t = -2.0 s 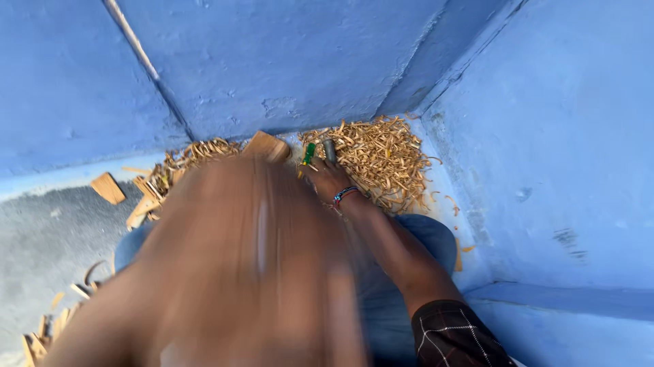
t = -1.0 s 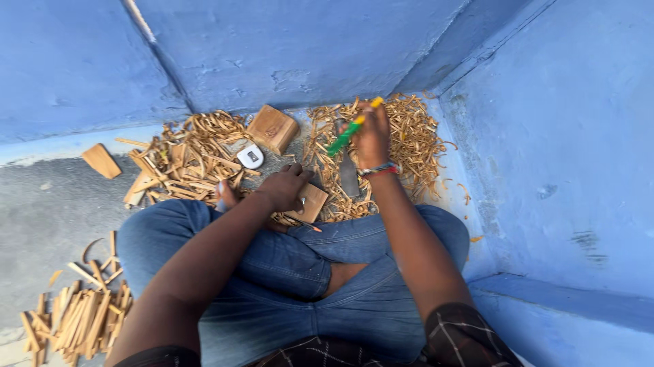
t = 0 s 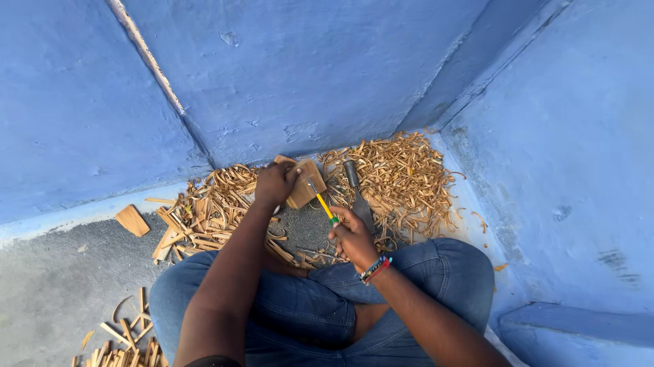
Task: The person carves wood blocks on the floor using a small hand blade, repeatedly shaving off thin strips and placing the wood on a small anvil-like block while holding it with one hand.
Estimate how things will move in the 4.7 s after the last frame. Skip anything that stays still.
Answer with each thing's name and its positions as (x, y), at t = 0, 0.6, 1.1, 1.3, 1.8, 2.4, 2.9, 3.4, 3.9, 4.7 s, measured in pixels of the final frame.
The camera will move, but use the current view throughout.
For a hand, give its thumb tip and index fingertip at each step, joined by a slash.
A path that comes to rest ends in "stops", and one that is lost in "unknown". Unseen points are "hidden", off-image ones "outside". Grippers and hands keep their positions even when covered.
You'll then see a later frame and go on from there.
green and yellow screwdriver: (328, 211) (350, 237) (344, 238) (349, 236) (358, 239) (353, 234) (348, 224) (348, 228) (347, 234) (343, 234)
wood block with a screw: (305, 183) (319, 198) (321, 197) (324, 197) (321, 202) (308, 196) (316, 196) stops
left hand: (300, 177)/(296, 171) (313, 187)/(314, 178) (319, 200)/(319, 177) (322, 207)/(319, 175) (317, 218)/(314, 181) (312, 200)/(304, 175) (315, 195)/(316, 174) (313, 196)/(315, 172) (307, 198)/(314, 173) (311, 200)/(320, 173)
right hand: (338, 230)/(333, 215) (358, 248)/(351, 233) (357, 252)/(349, 236) (360, 250)/(353, 234) (370, 246)/(360, 237) (362, 243)/(354, 230) (358, 239)/(354, 224) (356, 244)/(351, 230) stops

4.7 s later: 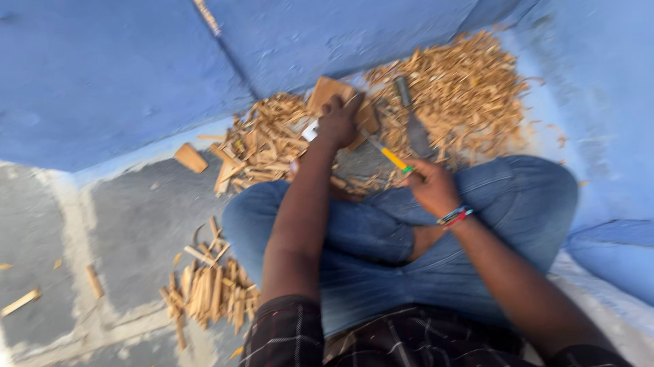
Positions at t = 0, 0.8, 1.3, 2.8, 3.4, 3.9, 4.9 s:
green and yellow screwdriver: (399, 163) (401, 171) (420, 176) (381, 152) (368, 131) (359, 116) (376, 129)
wood block with a screw: (361, 123) (349, 133) (359, 153) (370, 163) (365, 165) (364, 169) (362, 160)
left hand: (357, 127)/(365, 94) (354, 128)/(353, 98) (376, 147)/(365, 128) (379, 139)/(374, 135) (375, 150)/(370, 139) (370, 151)/(366, 146) (371, 88)/(375, 84)
right hand: (413, 174)/(404, 161) (411, 180)/(401, 171) (429, 180)/(415, 175) (383, 122)/(391, 141) (337, 109)/(330, 102) (342, 105)/(350, 112) (353, 89)/(348, 95)

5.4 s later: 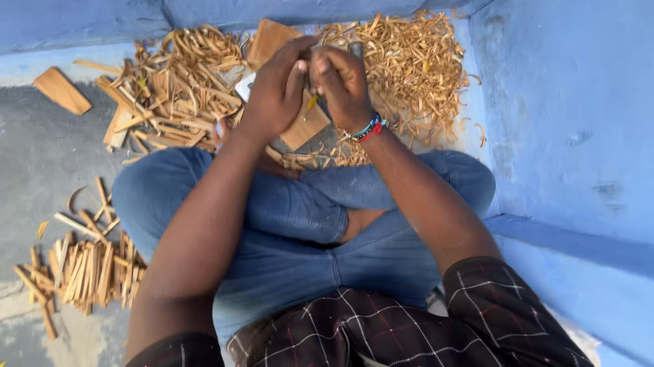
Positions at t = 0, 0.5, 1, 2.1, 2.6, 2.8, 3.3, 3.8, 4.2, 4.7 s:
green and yellow screwdriver: (314, 100) (337, 131) (363, 103) (372, 75) (370, 81) (369, 84) (368, 91) stops
wide flat metal chisel: (358, 66) (358, 66) (358, 66) (358, 66) (358, 66) (358, 66) (349, 87) (299, 75) (282, 90) (289, 87)
wood block with a screw: (304, 122) (299, 116) (303, 87) (275, 92) (281, 97) (289, 114) (285, 101) (235, 35) (242, 48) (250, 42)
left hand: (301, 71)/(307, 49) (292, 113)/(300, 109) (277, 79)/(283, 80) (262, 83)/(266, 88) (288, 97)/(279, 92) (294, 112)/(290, 80) (298, 124)/(278, 59) (259, 65)/outside (270, 62)/outside (268, 69)/(248, 2)
right hand: (320, 64)/(316, 82) (355, 110)/(361, 102) (406, 89)/(393, 99) (374, 86)/(387, 80) (344, 82)/(340, 70) (358, 84)/(341, 76) (356, 85)/(352, 67) (295, 93)/(294, 77) (289, 111)/(290, 94) (296, 108)/(298, 101)

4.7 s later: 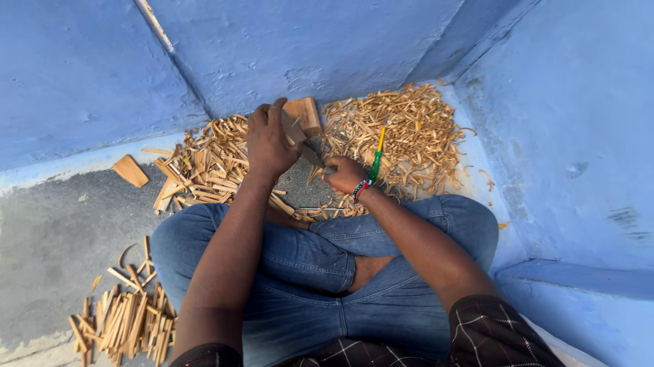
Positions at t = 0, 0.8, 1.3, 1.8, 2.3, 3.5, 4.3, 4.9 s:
wide flat metal chisel: (319, 163) (327, 162) (321, 158) (358, 160) (373, 162) (383, 162) (489, 269) (350, 252)
wood block with a screw: (287, 131) (294, 110) (294, 109) (281, 112) (324, 180) (314, 178) (270, 169) (283, 205)
left hand: (299, 146)/(284, 102) (306, 127)/(283, 103) (300, 130)/(292, 98) (292, 117)/(267, 99) (318, 172)/(310, 154) (311, 186)/(294, 157) (231, 184)/(245, 172) (262, 203)/(272, 201)
right hand: (324, 178)/(326, 173) (334, 179)/(329, 171) (329, 179)/(329, 159) (356, 167)/(362, 156) (368, 161)/(369, 160) (371, 157)/(374, 152) (471, 211)/(463, 204) (351, 248)/(346, 240)

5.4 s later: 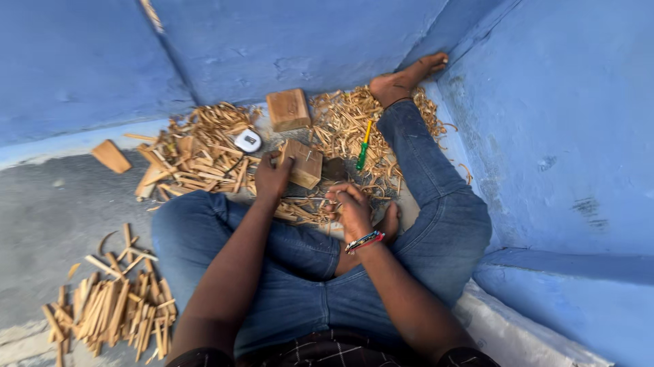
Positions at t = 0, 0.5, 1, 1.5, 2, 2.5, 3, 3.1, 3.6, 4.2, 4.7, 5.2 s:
wide flat metal chisel: (334, 186) (332, 174) (345, 159) (332, 160) (343, 156) (343, 158) (355, 149) (357, 147) (372, 139) (350, 131) (355, 138) (378, 129)
wood block with a screw: (300, 164) (306, 143) (308, 127) (304, 126) (302, 129) (300, 138) (295, 127) (303, 129) (310, 121) (310, 120) (315, 124) (328, 135)
wood block with a dark marking: (288, 110) (288, 110) (288, 110) (288, 110) (288, 110) (288, 110) (288, 110) (288, 110) (288, 110) (288, 110) (310, 100) (338, 118)
left hand: (290, 159)/(279, 156) (302, 160)/(284, 143) (311, 164)/(305, 128) (306, 150)/(280, 119) (305, 154)/(283, 121) (312, 171)/(290, 127) (309, 154)/(289, 120) (316, 158)/(299, 124) (324, 150)/(305, 119) (313, 148)/(301, 100) (319, 156)/(319, 114) (330, 169)/(334, 129)
right hand: (338, 192)/(333, 191) (326, 187)/(321, 185) (338, 174)/(335, 170) (333, 177)/(328, 168) (340, 174)/(340, 164) (335, 166)/(335, 160) (347, 160)/(346, 153) (351, 157)/(350, 150) (371, 153)/(368, 146) (346, 151)/(346, 139) (353, 154)/(353, 140) (376, 146)/(378, 133)

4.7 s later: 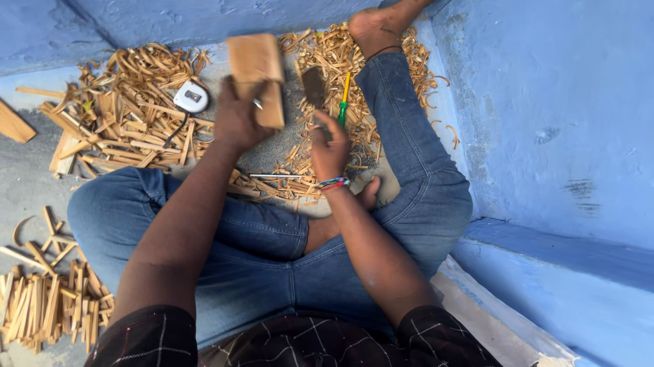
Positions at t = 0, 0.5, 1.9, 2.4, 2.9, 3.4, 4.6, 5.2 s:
wide flat metal chisel: (318, 109) (344, 98) (335, 107) (319, 110) (318, 109) (316, 105) (317, 110) (316, 113)
wood block with a screw: (260, 105) (279, 123) (270, 147) (270, 147) (270, 147) (248, 158) (245, 53) (245, 57)
wood block with a dark marking: (255, 58) (292, 81) (291, 58) (248, 58) (281, 107) stops
left hand: (276, 135)/(267, 83) (291, 154)/(289, 102) (279, 82)/(289, 51) (241, 83)/(250, 53) (275, 145)/(280, 126) (233, 171)/(250, 138) (223, 81)/(236, 65) (268, 76)/(226, 31)
right hand: (317, 130)/(315, 112) (344, 121)/(345, 104) (339, 124)/(339, 110) (322, 126)/(321, 113) (319, 124)/(319, 112) (324, 121)/(324, 108) (321, 120)/(319, 108) (319, 121)/(317, 109)

